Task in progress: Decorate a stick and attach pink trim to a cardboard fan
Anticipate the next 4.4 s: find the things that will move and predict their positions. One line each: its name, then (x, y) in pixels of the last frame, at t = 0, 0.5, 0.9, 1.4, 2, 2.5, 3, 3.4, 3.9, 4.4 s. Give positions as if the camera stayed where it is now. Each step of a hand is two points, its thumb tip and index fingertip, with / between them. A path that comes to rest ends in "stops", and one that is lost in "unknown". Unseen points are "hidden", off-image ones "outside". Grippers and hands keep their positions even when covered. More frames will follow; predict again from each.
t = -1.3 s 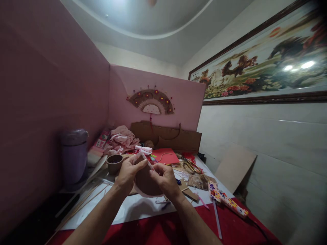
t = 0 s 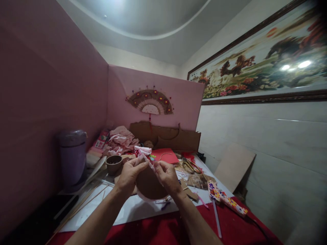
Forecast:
semicircular cardboard fan with pink trim: (150, 183) (150, 184) (150, 181) (152, 180) (153, 176) (152, 176) (152, 178) stops
left hand: (150, 163)/(149, 163) (150, 164)/(150, 163) (150, 164)/(151, 160) (149, 158)/(150, 154) (147, 143)/(155, 152) (152, 152)/(153, 158) (155, 152)/(153, 158) (154, 155)/(154, 158) (155, 155)/(155, 157) (156, 157)/(155, 159)
right hand: (153, 163)/(155, 174) (151, 165)/(153, 172) (156, 162)/(154, 169) (156, 161)/(156, 169) (158, 159)/(158, 166) (156, 161)/(156, 168) (155, 162)/(155, 169) (155, 161)/(155, 169) (159, 158)/(157, 168) (154, 160)/(154, 165)

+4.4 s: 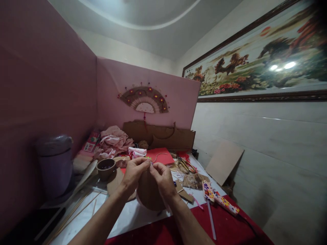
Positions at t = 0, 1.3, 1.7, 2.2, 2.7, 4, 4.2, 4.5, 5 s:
semicircular cardboard fan with pink trim: (149, 188) (151, 191) (152, 187) (150, 190) (149, 190) (143, 206) (142, 203) (140, 193) (143, 178)
left hand: (152, 163)/(151, 165) (156, 166)/(156, 163) (157, 168)/(159, 165) (157, 168)/(157, 169) (158, 170)/(157, 171) (154, 176)/(142, 177) (154, 175)/(145, 177) (155, 173)/(152, 168) (151, 174)/(151, 166)
right hand: (150, 166)/(149, 171) (155, 164)/(154, 170) (158, 163)/(156, 167) (158, 165)/(157, 163) (160, 165)/(158, 166) (163, 172)/(152, 169) (160, 174)/(152, 170) (160, 164)/(156, 170) (157, 167)/(159, 168)

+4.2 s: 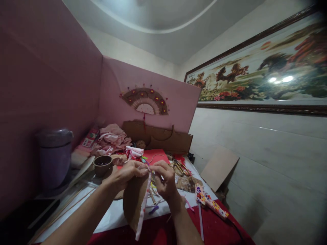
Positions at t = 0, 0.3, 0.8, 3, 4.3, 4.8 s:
semicircular cardboard fan with pink trim: (136, 199) (134, 190) (139, 176) (144, 159) (136, 152) (120, 156)
left hand: (149, 173)/(140, 175) (150, 172)/(148, 167) (147, 172)/(147, 165) (151, 165)/(149, 152) (148, 158)/(147, 149) (135, 161)/(127, 150)
right hand: (155, 173)/(147, 169) (156, 164)/(151, 169) (153, 166)/(155, 168) (158, 164)/(157, 165) (148, 167)/(148, 167) (166, 159)/(161, 161)

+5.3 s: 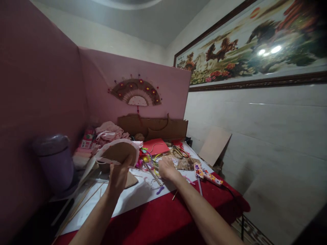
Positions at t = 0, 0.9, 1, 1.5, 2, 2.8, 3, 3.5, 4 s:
semicircular cardboard fan with pink trim: (119, 154) (111, 128) (113, 130) (118, 125) (123, 128) (130, 131) (133, 133) (132, 134) (124, 130)
small black thread snips: hidden (140, 160) (140, 160) (145, 157) (148, 156) (159, 151) (163, 150) (167, 148) (151, 154)
left hand: (133, 155)/(124, 147) (125, 128)/(122, 118) (126, 129)/(125, 120) (129, 124)/(129, 116) (135, 128)/(136, 120) (140, 131)/(142, 124) (143, 133)/(146, 127) (143, 133)/(143, 125) (134, 129)/(138, 122)
right hand: (162, 170)/(159, 167) (143, 153)/(137, 163) (144, 153)/(137, 163) (148, 149)/(139, 157) (151, 148)/(145, 156) (148, 149)/(148, 149) (151, 148)/(151, 148) (158, 144)/(158, 152) (156, 147)/(148, 156)

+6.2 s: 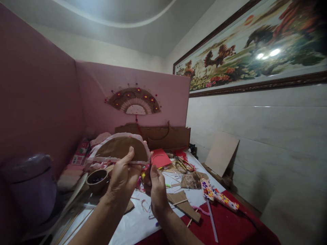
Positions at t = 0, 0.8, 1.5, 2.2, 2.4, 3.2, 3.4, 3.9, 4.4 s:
semicircular cardboard fan with pink trim: (121, 149) (116, 147) (118, 148) (118, 148) (117, 148) (117, 147) (117, 147) (118, 147) (116, 145)
small black thread snips: (149, 174) (148, 176) (151, 170) (152, 167) (149, 170) (151, 170) (149, 170) (151, 169) (154, 171)
left hand: (134, 147)/(135, 137) (129, 145)/(130, 135) (132, 146)/(135, 137) (131, 147)/(134, 137) (131, 146)/(134, 137) (131, 146)/(134, 138) (132, 146)/(134, 137) (132, 146)/(135, 138) (132, 145)/(129, 134)
right hand: (154, 164)/(150, 176) (151, 168)/(148, 178) (149, 169)/(146, 173) (153, 168)/(148, 173) (148, 171)/(145, 173) (150, 170)/(147, 174) (147, 171)/(146, 173) (152, 169)/(148, 175) (148, 171)/(148, 173)

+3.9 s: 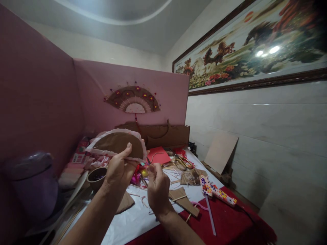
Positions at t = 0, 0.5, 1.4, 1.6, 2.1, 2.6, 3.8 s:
semicircular cardboard fan with pink trim: (118, 145) (115, 142) (126, 144) (117, 141) (120, 145) (121, 144) (125, 148)
small black thread snips: (151, 166) (153, 168) (164, 165) (161, 165) (151, 167) (153, 167) hidden
left hand: (132, 143)/(134, 135) (132, 143)/(128, 132) (144, 148)/(133, 134) (133, 143)/(129, 130) (129, 142)/(135, 134) (131, 143)/(135, 133) (134, 145)/(139, 138)
right hand: (151, 166)/(148, 172) (147, 168)/(148, 170) (159, 162)/(158, 168) (155, 163)/(156, 171) (154, 163)/(149, 171) (154, 162)/(150, 169) (148, 170)/(148, 165)

